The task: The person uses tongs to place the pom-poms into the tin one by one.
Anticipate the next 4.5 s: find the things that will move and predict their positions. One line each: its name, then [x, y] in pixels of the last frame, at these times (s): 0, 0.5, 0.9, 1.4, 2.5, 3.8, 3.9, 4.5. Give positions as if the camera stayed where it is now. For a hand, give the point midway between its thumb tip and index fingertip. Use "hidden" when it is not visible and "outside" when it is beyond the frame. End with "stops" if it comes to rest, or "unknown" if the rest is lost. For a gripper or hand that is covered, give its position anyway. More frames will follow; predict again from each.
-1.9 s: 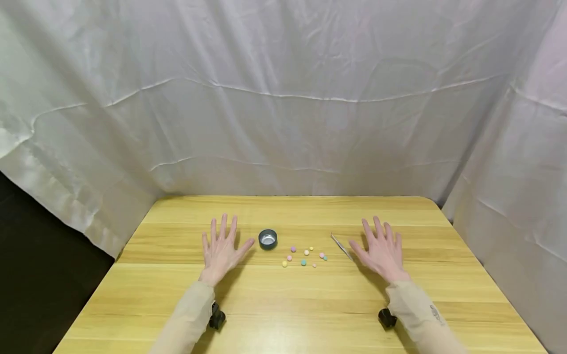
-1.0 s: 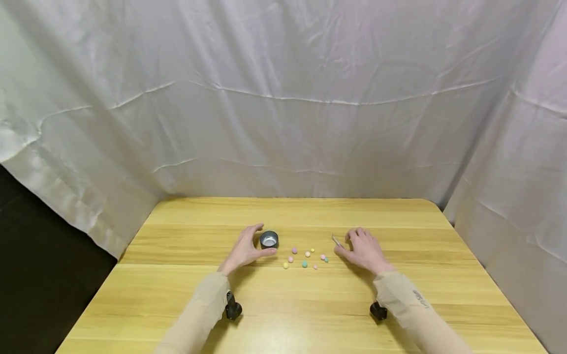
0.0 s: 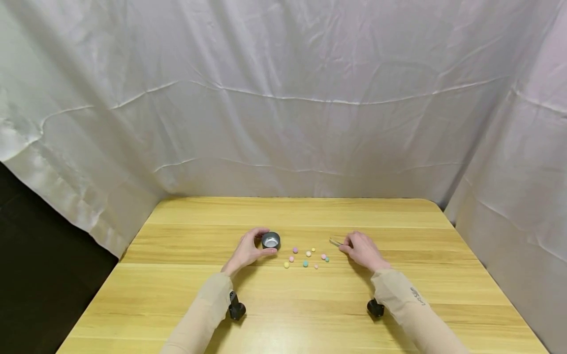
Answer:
small metal tongs: [340, 245] [343, 239] [344, 240] [342, 254] [339, 258] [341, 259] [341, 259] [337, 251]
right hand: [345, 249] [346, 242] [347, 240] [345, 254] [342, 258] [346, 260] [346, 260] [342, 254]

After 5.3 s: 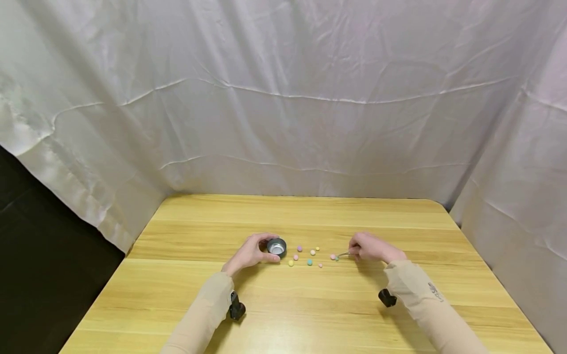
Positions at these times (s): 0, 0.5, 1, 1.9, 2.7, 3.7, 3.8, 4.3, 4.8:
small metal tongs: [347, 254] [346, 243] [328, 235] [298, 235] [291, 238] [319, 239] [326, 241] [346, 252] [346, 252]
small teal pom-pom: [337, 259] [335, 247] [317, 237] [286, 237] [279, 242] hidden hidden hidden hidden
right hand: [353, 254] [352, 243] [333, 235] [302, 235] [294, 238] [322, 240] [330, 243] [350, 253] [349, 254]

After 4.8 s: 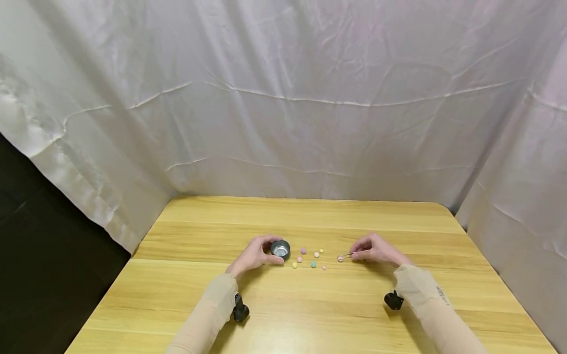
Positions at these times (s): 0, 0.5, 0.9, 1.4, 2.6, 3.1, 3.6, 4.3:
small metal tongs: [350, 255] [351, 254] [350, 255] [349, 253] [319, 243] [307, 240] [299, 240] [295, 240]
large pink pom-pom: [339, 259] [341, 258] [341, 259] [339, 258] [309, 247] [299, 245] [289, 244] [285, 245]
right hand: [353, 256] [354, 256] [353, 256] [352, 254] [322, 244] [310, 242] [302, 241] [297, 241]

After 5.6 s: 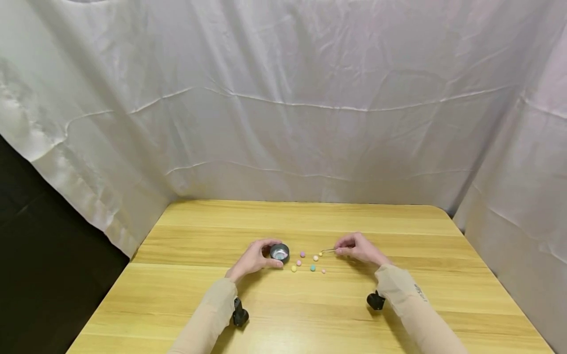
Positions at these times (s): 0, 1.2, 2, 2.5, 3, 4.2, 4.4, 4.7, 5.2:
small metal tongs: [332, 250] [332, 251] [332, 250] [325, 247] [314, 245] [297, 246] [296, 245] stops
small yellow pom-pom: [320, 254] [322, 254] [322, 253] [316, 250] [305, 248] [287, 250] [287, 249] [285, 247] [282, 247]
right hand: [337, 252] [336, 253] [336, 251] [329, 248] [317, 246] [301, 246] [300, 246] stops

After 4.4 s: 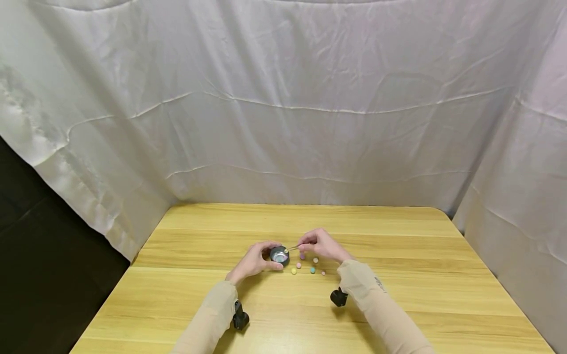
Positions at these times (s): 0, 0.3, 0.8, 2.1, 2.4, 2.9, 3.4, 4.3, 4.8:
small metal tongs: [296, 247] [294, 247] [292, 247] [298, 247] [307, 246] [324, 252] stops
right hand: [299, 248] [297, 248] [295, 247] [301, 247] [310, 247] [327, 254] stops

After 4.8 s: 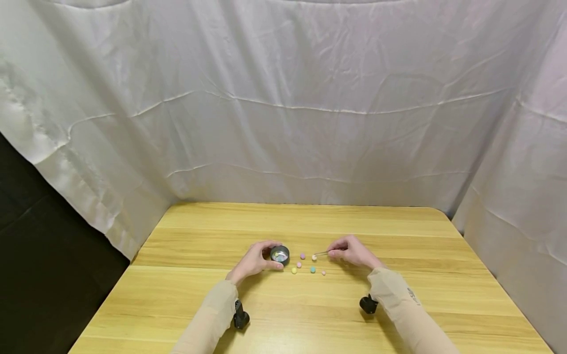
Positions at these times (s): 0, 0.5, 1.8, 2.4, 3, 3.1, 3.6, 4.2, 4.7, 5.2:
small metal tongs: [325, 252] [320, 250] [304, 244] [300, 245] [296, 244] [296, 244] [306, 246] [338, 263] [337, 268] [336, 269]
cream white pom-pom: [314, 258] [308, 255] [293, 250] [288, 248] [285, 248] [284, 248] [282, 253] stops
right hand: [329, 254] [323, 251] [308, 246] [304, 245] [300, 244] [299, 244] [308, 246] [342, 264] [340, 268] [339, 269]

